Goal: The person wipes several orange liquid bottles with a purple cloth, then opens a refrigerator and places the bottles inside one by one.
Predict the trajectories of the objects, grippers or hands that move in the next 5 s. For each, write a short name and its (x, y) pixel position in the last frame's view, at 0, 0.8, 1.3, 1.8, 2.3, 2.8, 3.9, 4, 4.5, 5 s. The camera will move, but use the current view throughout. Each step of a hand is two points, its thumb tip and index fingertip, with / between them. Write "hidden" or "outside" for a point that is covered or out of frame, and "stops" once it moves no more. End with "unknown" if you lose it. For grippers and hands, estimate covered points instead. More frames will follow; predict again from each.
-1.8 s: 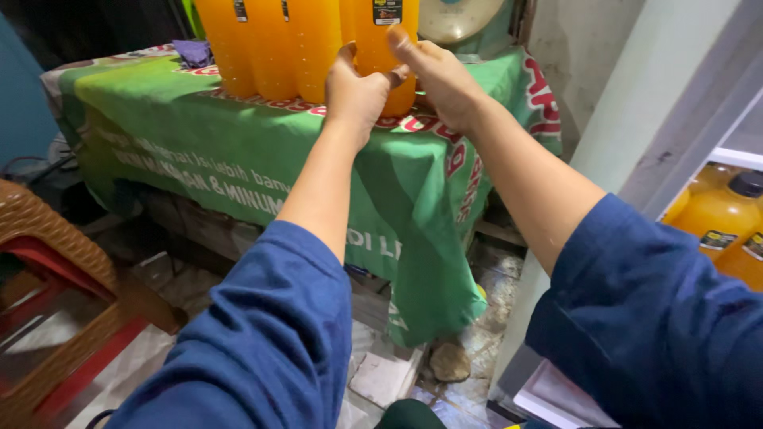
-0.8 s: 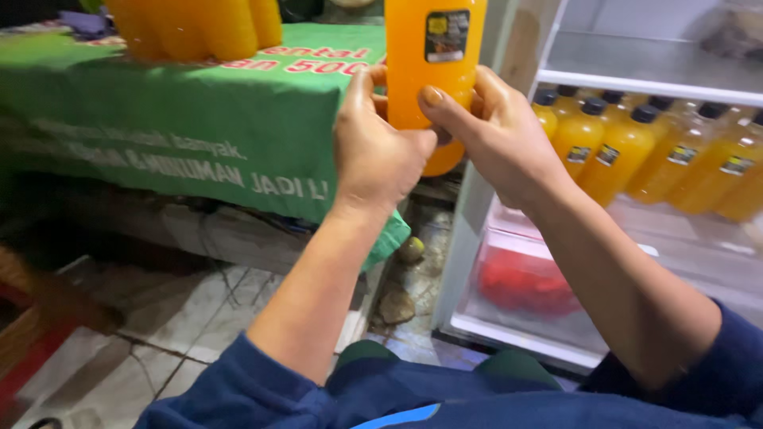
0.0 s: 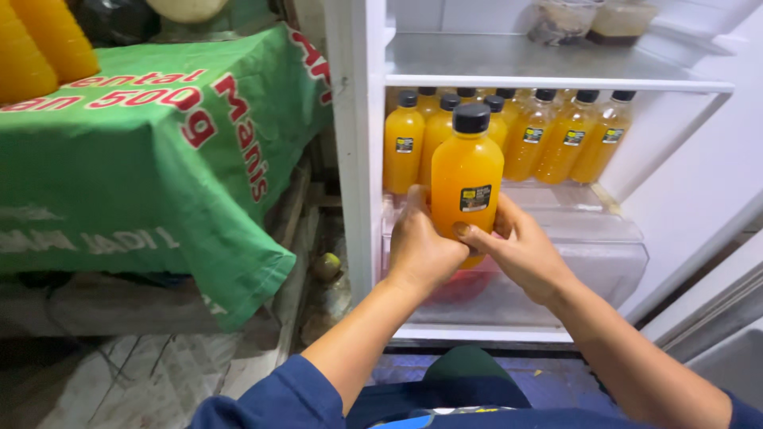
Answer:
orange juice bottle with black cap: (466, 185) (524, 188) (531, 180) (529, 168) (526, 160) (528, 158) (518, 154) (518, 154) (518, 154) hidden
left hand: (482, 236)/(438, 196) (538, 225)/(502, 187) (535, 210)/(508, 176) (517, 199)/(503, 167) (516, 194)/(502, 170) (517, 192)/(502, 176) (484, 169)/(484, 161) (462, 158)/(463, 151) (248, 116)/(240, 93) (53, 57)/outside
right hand: (463, 231)/(461, 200) (520, 211)/(521, 193) (527, 200)/(527, 183) (527, 185)/(529, 169) (527, 177)/(532, 158) (525, 177)/(535, 158) (495, 174)/(501, 165) (474, 162)/(479, 153) (271, 109)/(268, 94) (69, 50)/(61, 21)

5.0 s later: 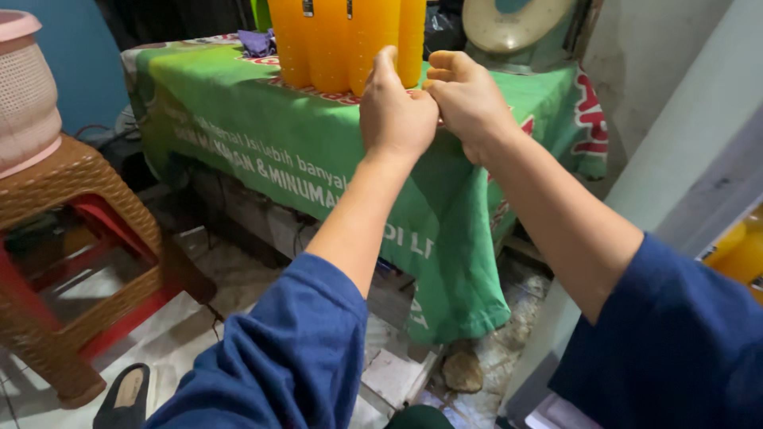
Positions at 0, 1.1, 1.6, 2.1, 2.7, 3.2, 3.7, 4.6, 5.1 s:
orange juice bottle with black cap: (373, 33) (380, 40) (407, 42) (413, 43) (435, 50) (481, 67) (540, 100) (703, 255) outside
left hand: (413, 88)/(389, 45) (381, 87)/(359, 59) (423, 58)/(382, 44) (427, 65)/(383, 59) (446, 69)/(414, 77) (493, 96)/(454, 93) (543, 140)/(499, 121) (681, 315)/(614, 267) outside/(749, 313)
right hand: (425, 85)/(426, 58) (391, 95)/(394, 76) (411, 85)/(421, 67) (404, 85)/(420, 66) (424, 94)/(436, 54) (461, 123)/(480, 70) (505, 164)/(522, 100) (625, 327)/(644, 253) (748, 385)/outside

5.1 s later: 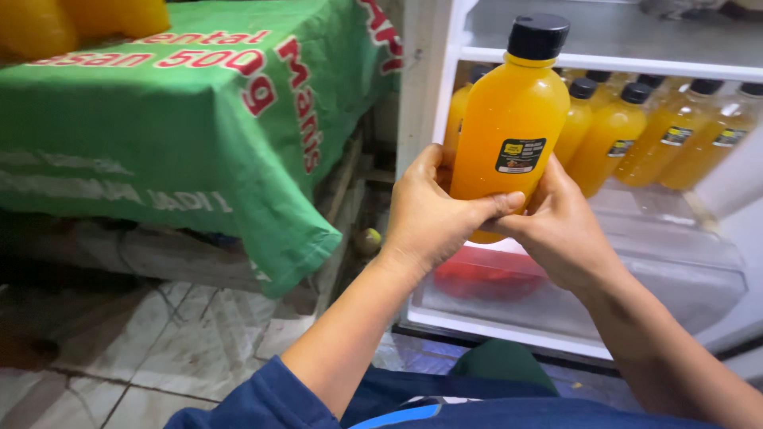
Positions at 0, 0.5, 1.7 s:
orange juice bottle with black cap: (509, 133) (590, 148) (659, 175)
left hand: (515, 193)/(474, 161) (592, 201)/(557, 167) (657, 209)/(618, 182)
right hand: (487, 218)/(494, 155) (556, 219)/(572, 170) (634, 218)/(649, 186)

